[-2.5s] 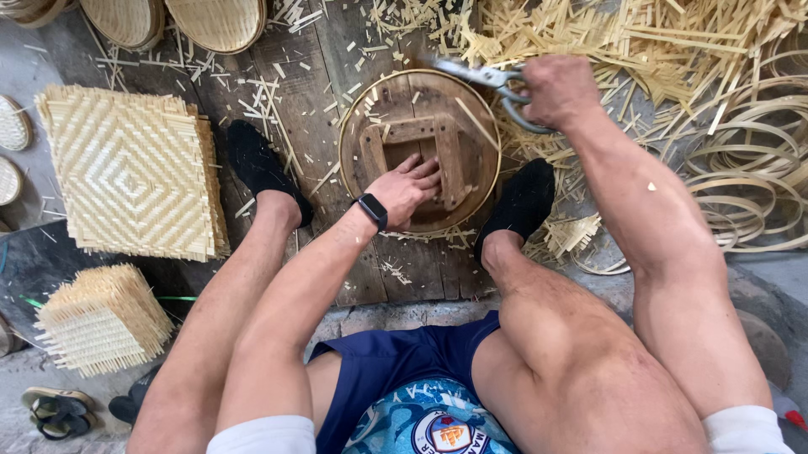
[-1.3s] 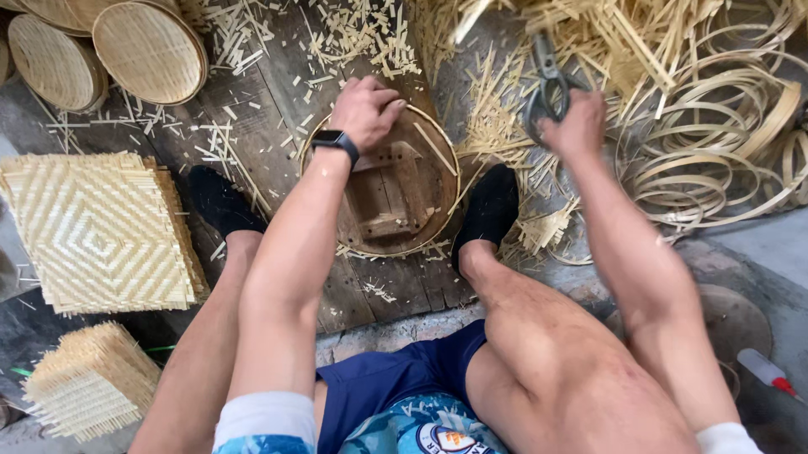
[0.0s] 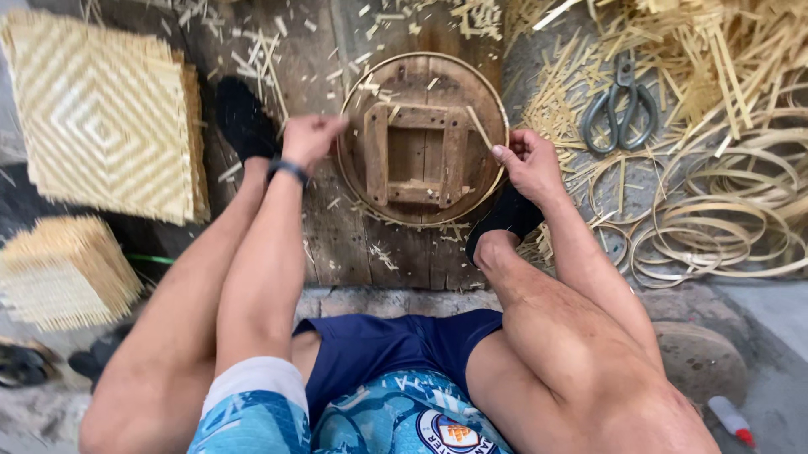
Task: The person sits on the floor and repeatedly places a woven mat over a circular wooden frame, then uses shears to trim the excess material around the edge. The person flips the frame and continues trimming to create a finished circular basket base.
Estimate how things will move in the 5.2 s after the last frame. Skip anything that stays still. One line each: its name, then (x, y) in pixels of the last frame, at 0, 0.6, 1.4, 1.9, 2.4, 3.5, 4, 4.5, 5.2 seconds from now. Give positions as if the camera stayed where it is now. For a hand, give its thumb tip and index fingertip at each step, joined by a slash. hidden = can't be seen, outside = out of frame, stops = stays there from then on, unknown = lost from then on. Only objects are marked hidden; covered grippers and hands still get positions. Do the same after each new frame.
round wooden frame: (420, 139) (435, 110) (438, 113) (526, 173) (525, 203) (433, 112) (429, 102) (426, 100) hidden
round woven bamboo tray: (422, 140) (437, 112) (436, 119) (477, 81) hidden hidden hidden hidden hidden
square woven bamboo mat: (101, 124) (101, 124) (101, 124) (101, 124) (101, 124) (101, 124) (102, 119) (77, 149) (420, 113)
left hand: (345, 122)/(338, 126) (373, 158)/(362, 158) (373, 159)/(361, 156) (399, 133)/(389, 81) outside (185, 152)/(180, 159) (214, 139)/(160, 130) (134, 117)/(124, 108) (340, 132)/(325, 123)
right hand: (497, 148)/(502, 141) (517, 138)/(524, 128) (466, 142)/(479, 113) (589, 183)/(559, 146) (581, 204)/(556, 173) (507, 153)/(488, 138) (504, 159)/(481, 171) (548, 150)/(537, 142) (512, 134)/(521, 119)

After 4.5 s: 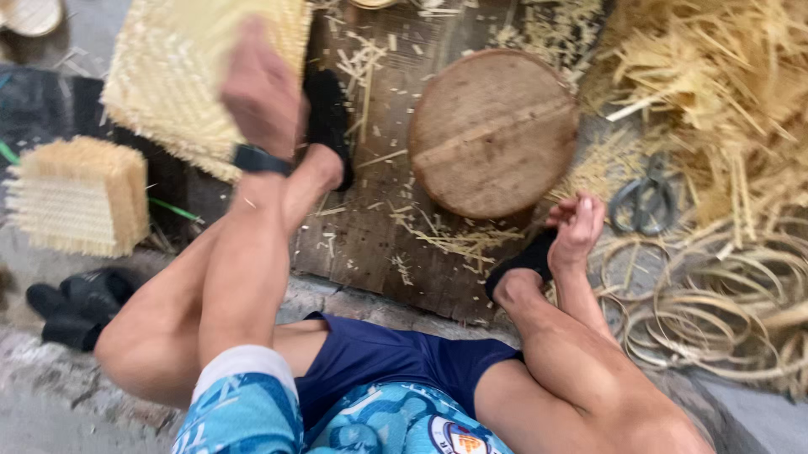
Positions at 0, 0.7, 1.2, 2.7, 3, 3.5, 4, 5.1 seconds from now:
square woven bamboo mat: (208, 63) (493, 139) (499, 136) (474, 118) (482, 115) (480, 111) (482, 120) (486, 143)
bundle of large bamboo hoops: hidden hidden hidden hidden outside outside (741, 193) (767, 206)
left hand: (272, 55)/(269, 45) (411, 139)/(398, 129) (416, 141)/(403, 146) (405, 119)/(384, 113) (412, 114)/(391, 115) (410, 110)/(390, 110) (406, 116)/(389, 119) (422, 119)/(380, 72)
right hand: (589, 199)/(577, 193) (558, 180)/(568, 171) (480, 194)/(492, 150) unknown

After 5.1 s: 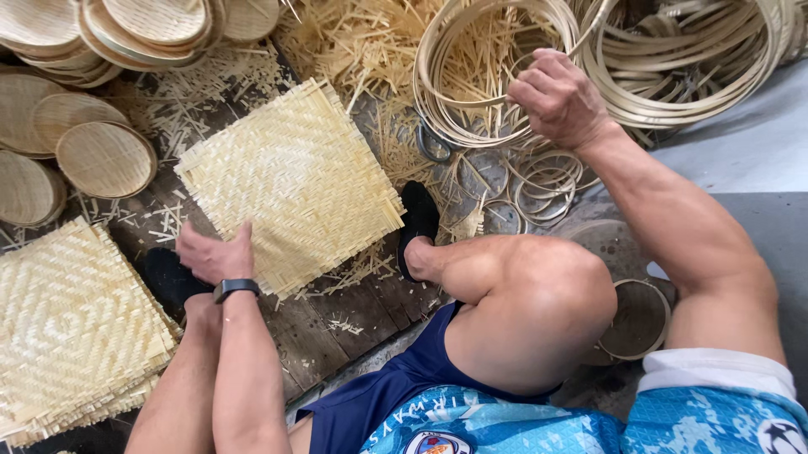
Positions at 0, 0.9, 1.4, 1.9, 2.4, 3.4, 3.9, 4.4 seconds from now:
square woven bamboo mat: (290, 187) (290, 187) (290, 187) (311, 214) (315, 208) (314, 208) (315, 196) (298, 196)
bundle of large bamboo hoops: (495, 69) (498, 89) stops
single bamboo hoop: (518, 32) (269, 198) (284, 188) (311, 206) (314, 202) (316, 205) (317, 195) (301, 196)
left hand: (246, 223)/(185, 224) (126, 255)/(148, 260) (194, 248)/(185, 233) (247, 247)/(234, 240) (250, 240)/(241, 235) (254, 245)/(247, 244) unknown
right hand: (508, 93)/(517, 93) (342, 114)/(339, 131) (347, 140)/(342, 130) (360, 165)/(352, 156) (359, 163)/(359, 156) (362, 165)/(364, 161) (303, 272)/(283, 231) (280, 152)/(270, 142)

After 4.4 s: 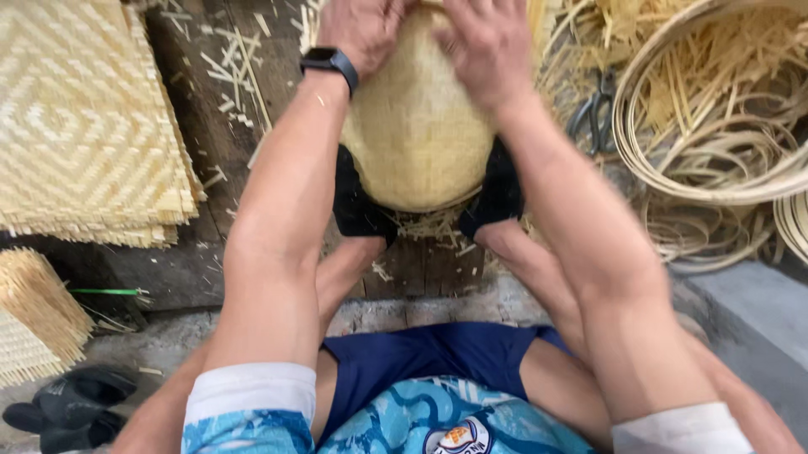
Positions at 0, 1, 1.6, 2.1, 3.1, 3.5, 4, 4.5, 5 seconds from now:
metal shears: (595, 108) (595, 108) (595, 108) (595, 108) (595, 108) (595, 108) (599, 119) (580, 159) (470, 175)
round wooden frame: hidden hidden hidden hidden (420, 167) (436, 165) (440, 156) (411, 184) (388, 183)
square woven bamboo mat: (419, 111) (428, 112) (405, 97) (423, 132) (427, 159) (438, 161) (440, 155) (412, 183) (391, 183)
single bamboo hoop: (419, 108) (427, 112) (404, 100) (423, 135) (420, 160) (432, 161) (435, 154) (409, 181) (387, 179)
right hand: (442, 41)/(441, 18) (514, 24)/(498, 54) (605, 119)/(622, 102) (537, 127)/(520, 126) (450, 163)/(452, 119) (490, 166)/(500, 137) (579, 158)/(623, 133) (564, 195)/(571, 183) (476, 209)/(495, 207)

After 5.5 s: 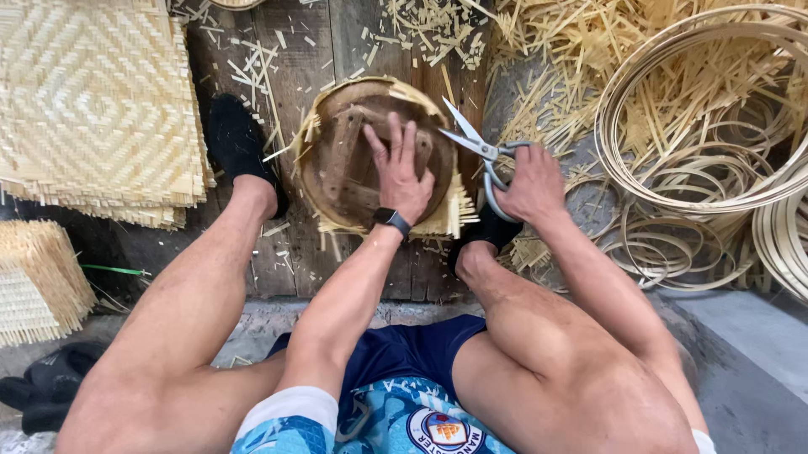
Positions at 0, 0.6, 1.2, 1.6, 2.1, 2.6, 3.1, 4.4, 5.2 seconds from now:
metal shears: (487, 151) (487, 108) (502, 108) (502, 111) (504, 107) (502, 93) (498, 119) (503, 97) (506, 117)
round wooden frame: (377, 155) (401, 141) (400, 138) (401, 140) (402, 137) (412, 147) (406, 146) (414, 138) (409, 146)
square woven bamboo mat: (380, 159) (401, 146) (399, 143) (398, 143) (398, 141) (407, 147) (400, 143) (410, 133) (409, 141)
single bamboo hoop: (377, 155) (400, 141) (399, 138) (401, 140) (402, 137) (412, 148) (406, 146) (414, 138) (409, 146)
left hand: (429, 174)/(415, 120) (443, 173)/(448, 118) (415, 198)/(459, 158) (444, 179)/(426, 133) (428, 202)/(430, 150) (408, 208)/(434, 170) (480, 189)/(512, 181) (442, 181)/(448, 126) (415, 199)/(444, 157)
right hand: (486, 176)/(518, 155) (501, 127)/(529, 122) (511, 122)/(536, 118) (518, 120)/(532, 116) (513, 116)/(532, 112) (509, 118)/(541, 98) (508, 142)/(535, 119) (521, 107)/(532, 99) (508, 124)/(534, 126)

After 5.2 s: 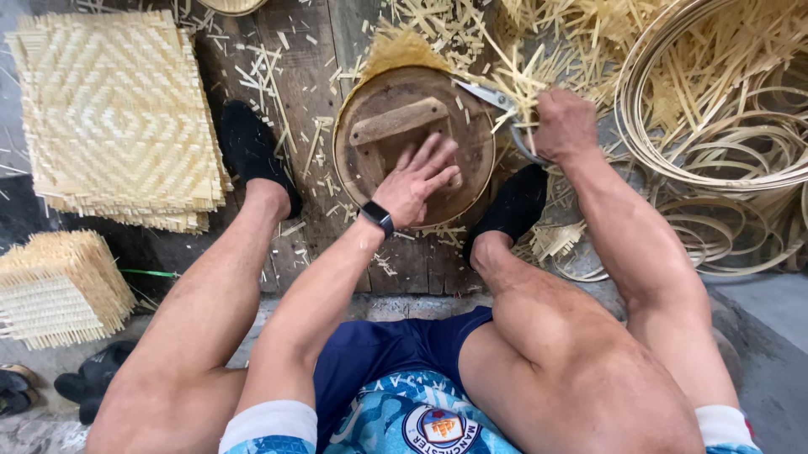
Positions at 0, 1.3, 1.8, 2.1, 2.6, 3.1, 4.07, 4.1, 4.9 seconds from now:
metal shears: (515, 107) (493, 85) (492, 85) (506, 86) (556, 54) (566, 63) stops
round wooden frame: (414, 146) (420, 144) (418, 150) (415, 145) (413, 142) (410, 138) (413, 139) (415, 136) (408, 125)
single bamboo hoop: (414, 146) (420, 144) (418, 150) (415, 145) (413, 142) (410, 138) (413, 139) (415, 136) (407, 129)
left hand: (424, 198)/(451, 154) (428, 209)/(446, 147) (406, 206)/(446, 162) (397, 204)/(440, 169) (420, 184)/(434, 163) (456, 66)/(447, 60) (344, 102)/(340, 99) (344, 106)/(339, 105) (379, 196)/(367, 184)
right hand: (518, 114)/(547, 114) (515, 96)/(542, 86) (520, 99)/(542, 87) (515, 108)/(548, 85) (546, 72)/(566, 80) (480, 133)/(488, 132) (492, 146)/(493, 143) (495, 141)/(497, 135) (481, 146)/(507, 119)

